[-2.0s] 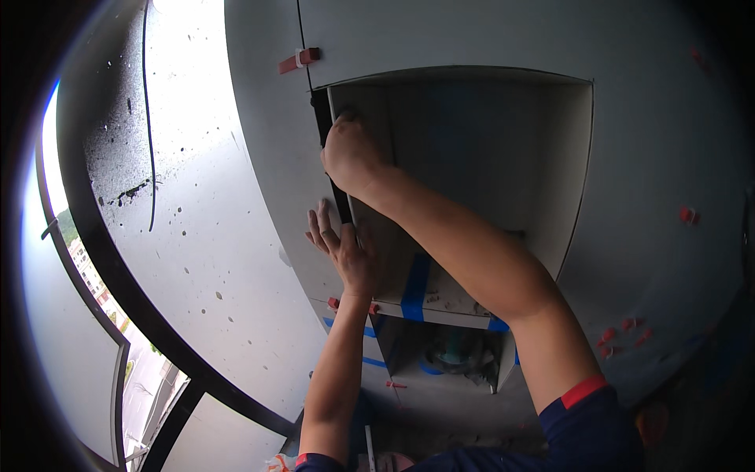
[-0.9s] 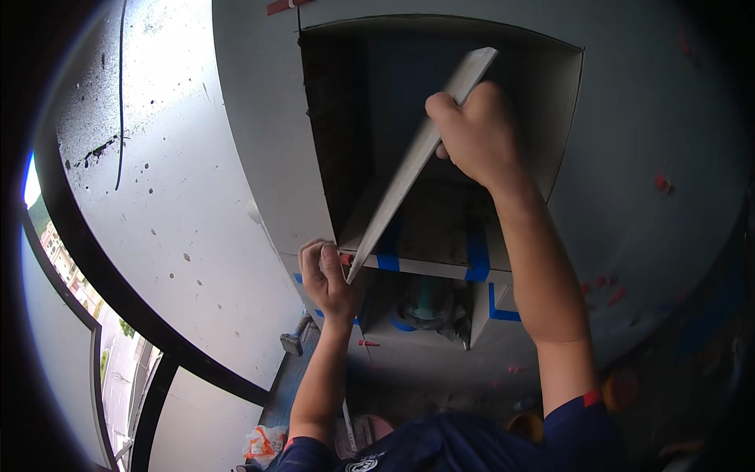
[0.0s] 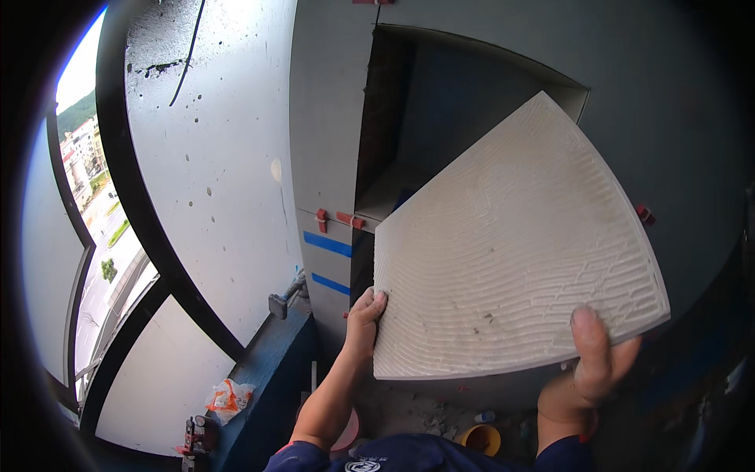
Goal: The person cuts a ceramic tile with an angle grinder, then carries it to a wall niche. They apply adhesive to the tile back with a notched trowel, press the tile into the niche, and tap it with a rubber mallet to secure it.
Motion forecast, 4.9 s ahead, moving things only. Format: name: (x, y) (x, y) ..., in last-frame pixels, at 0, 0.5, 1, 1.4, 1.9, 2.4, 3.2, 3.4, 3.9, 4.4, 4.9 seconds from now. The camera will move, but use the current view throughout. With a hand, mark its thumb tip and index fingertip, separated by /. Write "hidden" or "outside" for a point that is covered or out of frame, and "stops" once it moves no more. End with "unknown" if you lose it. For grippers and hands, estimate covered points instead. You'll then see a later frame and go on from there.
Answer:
ceramic tile with ribbed back: (513, 260) (483, 391) (407, 469) (447, 449) (467, 426) (477, 429) stops
trowel with green handle: hidden hidden outside outside outside outside outside outside outside outside (491, 434)
left hand: (381, 291)/(393, 290) (412, 398)/(409, 395) (389, 422)/(382, 420) (450, 414)/(437, 413) (454, 400)/(449, 398) (491, 414)/(497, 406) (491, 419)/(500, 412) (492, 420)/(500, 412) (491, 419)/(500, 411) (490, 411)/(494, 404) (470, 394)/(465, 393)
right hand: (592, 315)/(626, 256) (570, 423)/(559, 415) outside outside (486, 456)/(489, 459) outside outside outside outside outside (483, 452)/(488, 455)

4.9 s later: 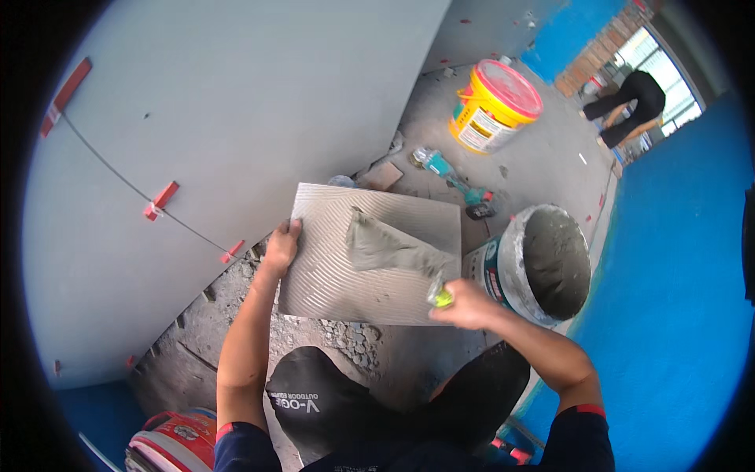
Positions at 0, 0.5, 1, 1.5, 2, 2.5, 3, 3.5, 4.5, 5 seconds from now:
trowel with green handle: (410, 262) (608, 233) (582, 249) (541, 297) (527, 301) (549, 269) (566, 220) (493, 229) (545, 239) (524, 267)
left hand: (298, 220)/(294, 224) (294, 224)/(290, 226) (486, 271)/(482, 224) (511, 297)/(513, 242) (514, 297)/(515, 243) (519, 262)/(505, 239) (290, 231)/(280, 234) (294, 250)/(289, 258) (506, 311)/(509, 256) (498, 305)/(509, 259)
right hand: (431, 315)/(445, 309) (551, 309)/(562, 314) (587, 270)/(591, 264) (544, 307)/(543, 306) (518, 289)/(519, 290) (545, 277)/(547, 280) (575, 265)/(570, 273) (491, 291)/(506, 297) (536, 246)/(541, 245) (528, 272)/(531, 274)

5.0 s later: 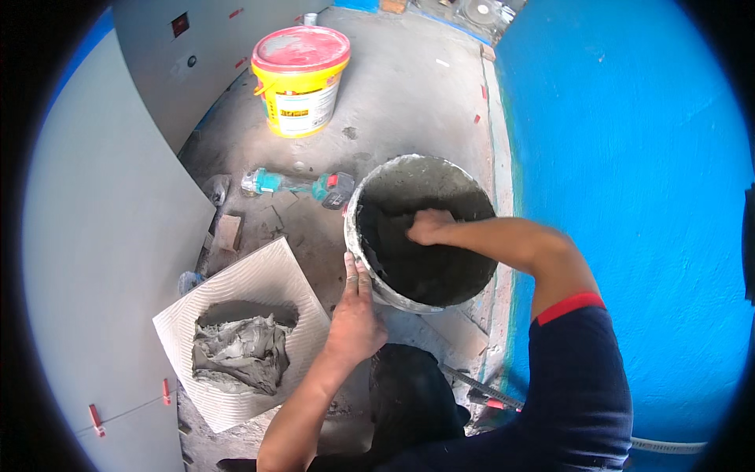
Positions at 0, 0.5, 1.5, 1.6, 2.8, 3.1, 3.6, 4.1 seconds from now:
trowel with green handle: (407, 228) (402, 232) (222, 314) (218, 307) (476, 252) (438, 260) (440, 233) (440, 235)
left hand: (375, 319)/(355, 263) (377, 324)/(357, 263) (421, 305)/(412, 283) (414, 305)/(402, 280) (412, 304)/(376, 284) (411, 310)/(376, 286) (403, 310)/(372, 285) (405, 306)/(375, 286)
right hand: (411, 234)/(419, 230) (417, 237)/(429, 249) (281, 355)/(301, 332) (275, 361)/(298, 337) (503, 268)/(510, 262) (445, 278)/(453, 277) (454, 231)/(476, 221) (439, 240)/(454, 233)

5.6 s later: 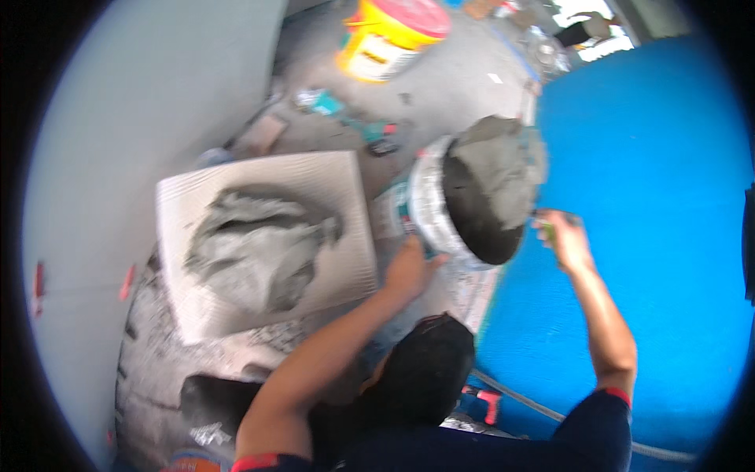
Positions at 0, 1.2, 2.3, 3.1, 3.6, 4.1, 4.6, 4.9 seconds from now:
trowel with green handle: (513, 189) (520, 172) (426, 211) (465, 194) (497, 196) (344, 233) (353, 204) (308, 250)
left hand: (444, 257)/(421, 245) (428, 256)/(417, 238) (431, 246)/(410, 228) (391, 270)/(361, 271) (132, 312)/(136, 325) (173, 277)/(176, 285) (174, 276)/(184, 286) (173, 275)/(185, 284)
right hand: (546, 210)/(535, 219) (541, 225)/(552, 236) (426, 209)/(431, 217) (478, 201)/(476, 211) (522, 207)/(518, 214) (386, 286)/(412, 270) (390, 309)/(410, 260) (361, 299)/(384, 267)

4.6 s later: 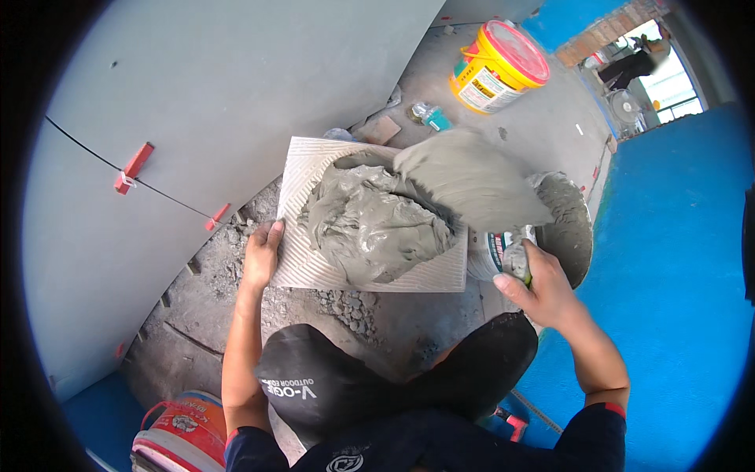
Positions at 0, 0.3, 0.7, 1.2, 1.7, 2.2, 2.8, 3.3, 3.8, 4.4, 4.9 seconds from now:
ceramic tile with ribbed back: (370, 218) (371, 217) (369, 216) (371, 218) (373, 221) (375, 219) (375, 221) (374, 223) (370, 222) (349, 231) (334, 235)
trowel with green handle: (484, 201) (427, 231) (465, 241) (383, 258) (478, 239) (484, 233) (469, 257) (450, 284) (440, 310) (355, 313) (341, 295)
left hand: (279, 222)/(283, 235) (278, 221)/(284, 234) (281, 224)/(287, 236) (277, 221)/(291, 227) (273, 224)/(285, 229) (272, 224)/(282, 232) (267, 222)/(273, 222) (263, 219)/(273, 217) (268, 218)/(278, 219) (277, 216)/(288, 216) (282, 220)/(293, 216)
right hand: (495, 285)/(513, 255) (462, 282)/(486, 260) (503, 237)/(494, 274) (413, 290)/(435, 294) (498, 249)/(493, 271) (488, 262)/(496, 272) (495, 276)/(485, 301) (486, 310)/(483, 321) (477, 341)/(483, 327) (395, 334)/(415, 330) (384, 331)/(398, 303)

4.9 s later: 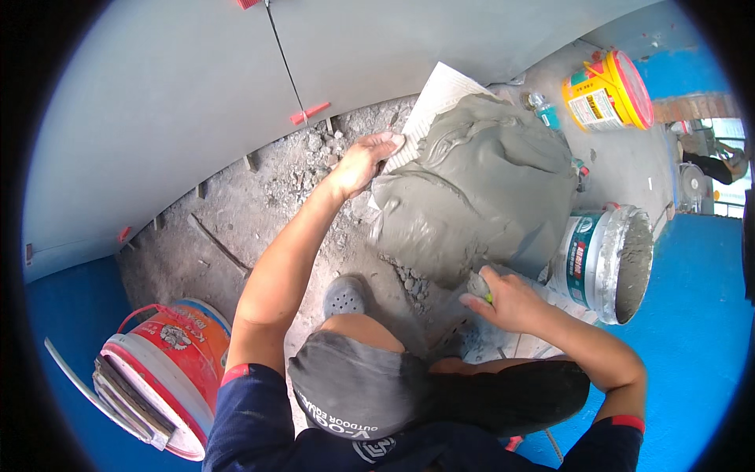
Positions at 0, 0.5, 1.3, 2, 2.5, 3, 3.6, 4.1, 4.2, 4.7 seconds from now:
ceramic tile with ribbed back: (472, 177) (482, 165) (508, 167) (495, 149) (501, 166) (475, 162) (469, 150) stops
trowel with green handle: (431, 245) (510, 202) (565, 141) (496, 110) (583, 148) (513, 166) (379, 161) (401, 182) (374, 190) (417, 159)
left hand: (397, 141)/(408, 143) (388, 148)/(394, 144) (364, 156)/(377, 157) (380, 161)/(389, 160) (378, 168)/(388, 165) (373, 169)/(386, 172) (347, 219)/(360, 227) (339, 239)/(352, 245) (337, 244)/(351, 251) (328, 252)/(341, 257)
right hand: (468, 301)/(485, 276) (553, 267)/(575, 245) (585, 148)/(594, 177) (540, 103)/(542, 138) (605, 151)/(598, 177) (581, 169)/(574, 219) (420, 150)/(440, 197) (450, 186)/(470, 229) (416, 202)/(438, 241) (518, 135)/(482, 196)

